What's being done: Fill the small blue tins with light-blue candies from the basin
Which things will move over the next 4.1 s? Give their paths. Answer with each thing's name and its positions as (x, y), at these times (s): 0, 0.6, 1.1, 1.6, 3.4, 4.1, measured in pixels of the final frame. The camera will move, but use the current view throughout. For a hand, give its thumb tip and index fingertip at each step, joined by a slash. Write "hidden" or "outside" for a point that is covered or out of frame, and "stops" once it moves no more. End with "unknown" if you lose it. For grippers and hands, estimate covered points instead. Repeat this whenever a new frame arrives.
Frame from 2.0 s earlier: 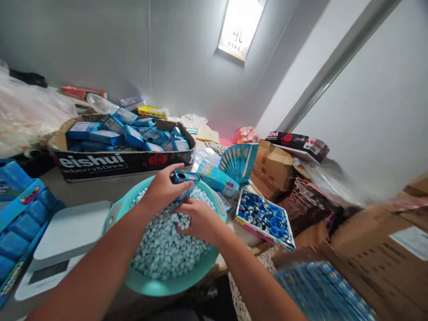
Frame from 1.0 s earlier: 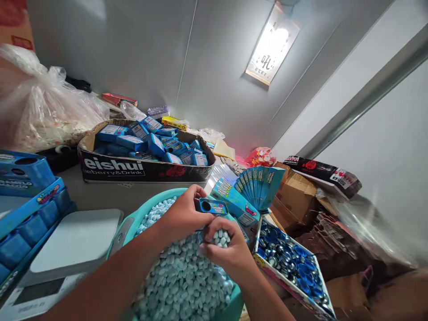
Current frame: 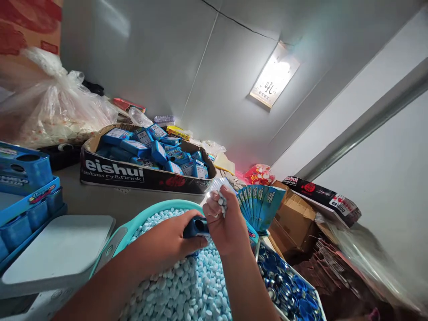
handful of light-blue candies: (221, 200) (211, 209) (211, 217) hidden hidden hidden
right hand: (221, 183)/(223, 194) (211, 190)/(216, 197) (217, 189)/(219, 203) unknown

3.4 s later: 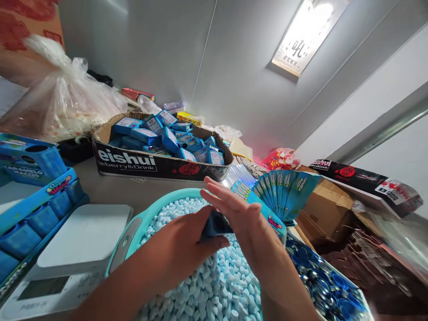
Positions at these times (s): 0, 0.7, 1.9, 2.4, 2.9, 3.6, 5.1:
small blue tin: (217, 225) (221, 221) (219, 222) (215, 224) (213, 222) (216, 224) (215, 205)
handful of light-blue candies: hidden hidden (262, 230) (234, 199) (230, 205) hidden hidden
left hand: (224, 237)/(224, 220) (233, 232)/(222, 223) (228, 235)/(220, 221) (225, 234)/(222, 222) (225, 232)/(224, 221) (224, 235)/(227, 216) (224, 212)/(213, 191)
right hand: (252, 202)/(210, 188) outside/(205, 251) (265, 211)/(259, 220) (238, 176)/(232, 181) (237, 179)/(228, 186) (241, 183)/(223, 200) (177, 307)/(174, 301)

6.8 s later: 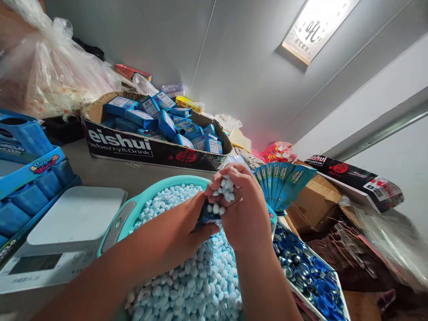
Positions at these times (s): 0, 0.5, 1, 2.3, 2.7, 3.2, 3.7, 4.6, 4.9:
handful of light-blue candies: (223, 193) (223, 202) (221, 204) (231, 196) hidden hidden hidden hidden hidden
left hand: (217, 224)/(220, 201) (217, 223)/(226, 199) (218, 226)/(224, 212) (217, 225)/(218, 209) stops
right hand: (229, 170)/(225, 174) (227, 174)/(223, 185) (221, 176)/(217, 186) (242, 176)/(233, 190) (231, 186)/(213, 191) (225, 185)/(205, 184) (221, 185)/(212, 188) (220, 185)/(218, 199) (217, 195)/(218, 211)

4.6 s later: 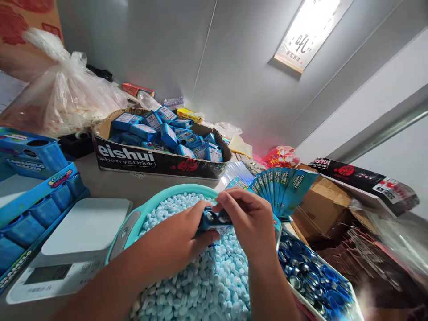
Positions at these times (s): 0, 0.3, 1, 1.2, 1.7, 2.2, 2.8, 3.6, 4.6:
small blue tin: (215, 220) (212, 217) (201, 216) (206, 215) (79, 201) (88, 211) (88, 211) (102, 189) (155, 199)
left hand: (217, 230)/(214, 214) (218, 223)/(213, 206) (211, 230)/(209, 193) (211, 230)/(208, 188) (89, 199)/(78, 199) (136, 303)/(143, 294) outside/(205, 300) (115, 198)/(113, 177) (141, 205)/(174, 198)
right hand: (218, 193)/(217, 206) (216, 202)/(218, 218) (211, 193)/(216, 181) (218, 194)/(225, 181) (185, 255)/(173, 225) (192, 241)/(179, 231) (198, 217)/(198, 214) (210, 199)/(204, 202) (205, 206)/(200, 208)

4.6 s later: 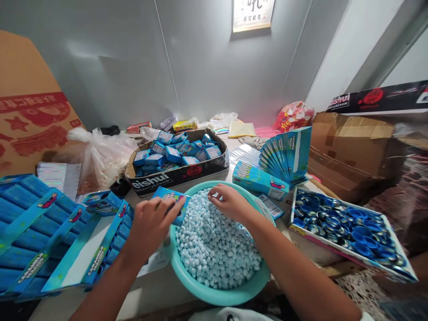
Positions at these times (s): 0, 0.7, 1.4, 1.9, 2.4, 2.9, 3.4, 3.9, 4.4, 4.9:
small blue tin: (172, 203) (178, 194) (139, 214) (138, 225) (138, 225) (138, 225) (142, 224) (184, 188) (185, 186) (188, 184)
left hand: (167, 209)/(184, 199) (173, 204)/(190, 193) (149, 214)/(140, 210) (160, 236)/(152, 228) (219, 261)/(222, 256) (216, 260)/(219, 252) (145, 226)/(120, 216) (189, 196)/(197, 188) (197, 197)/(206, 190) (199, 195)/(208, 186)
right hand: (210, 196)/(208, 199) (201, 204)/(198, 206) (202, 222)/(197, 212) (208, 220)/(203, 223) (206, 208)/(209, 208) (206, 209)/(210, 206) (203, 204)/(204, 202) (214, 183)/(197, 191) (209, 188)/(202, 193) (210, 187)/(203, 192)

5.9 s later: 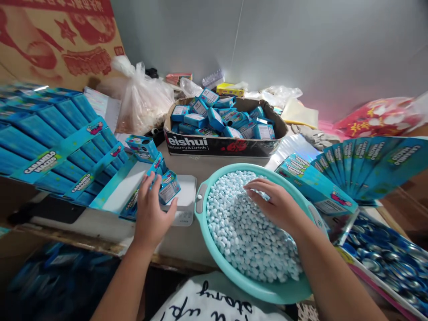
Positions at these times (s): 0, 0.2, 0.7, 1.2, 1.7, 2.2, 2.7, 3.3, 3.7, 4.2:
left hand: (176, 198)/(161, 175) (189, 203)/(192, 189) (245, 216)/(245, 196) (247, 224)/(247, 213) (160, 197)/(149, 183) (233, 237)/(234, 222) (233, 231)/(232, 234) (226, 220)/(232, 218) (205, 202)/(206, 198) (162, 184)/(157, 181)
right hand: (248, 190)/(242, 192) (248, 189)/(243, 192) (250, 191)/(247, 188) (245, 198)/(243, 195) (245, 200)/(244, 197) (248, 199)/(248, 198) (250, 200)/(247, 197) stops

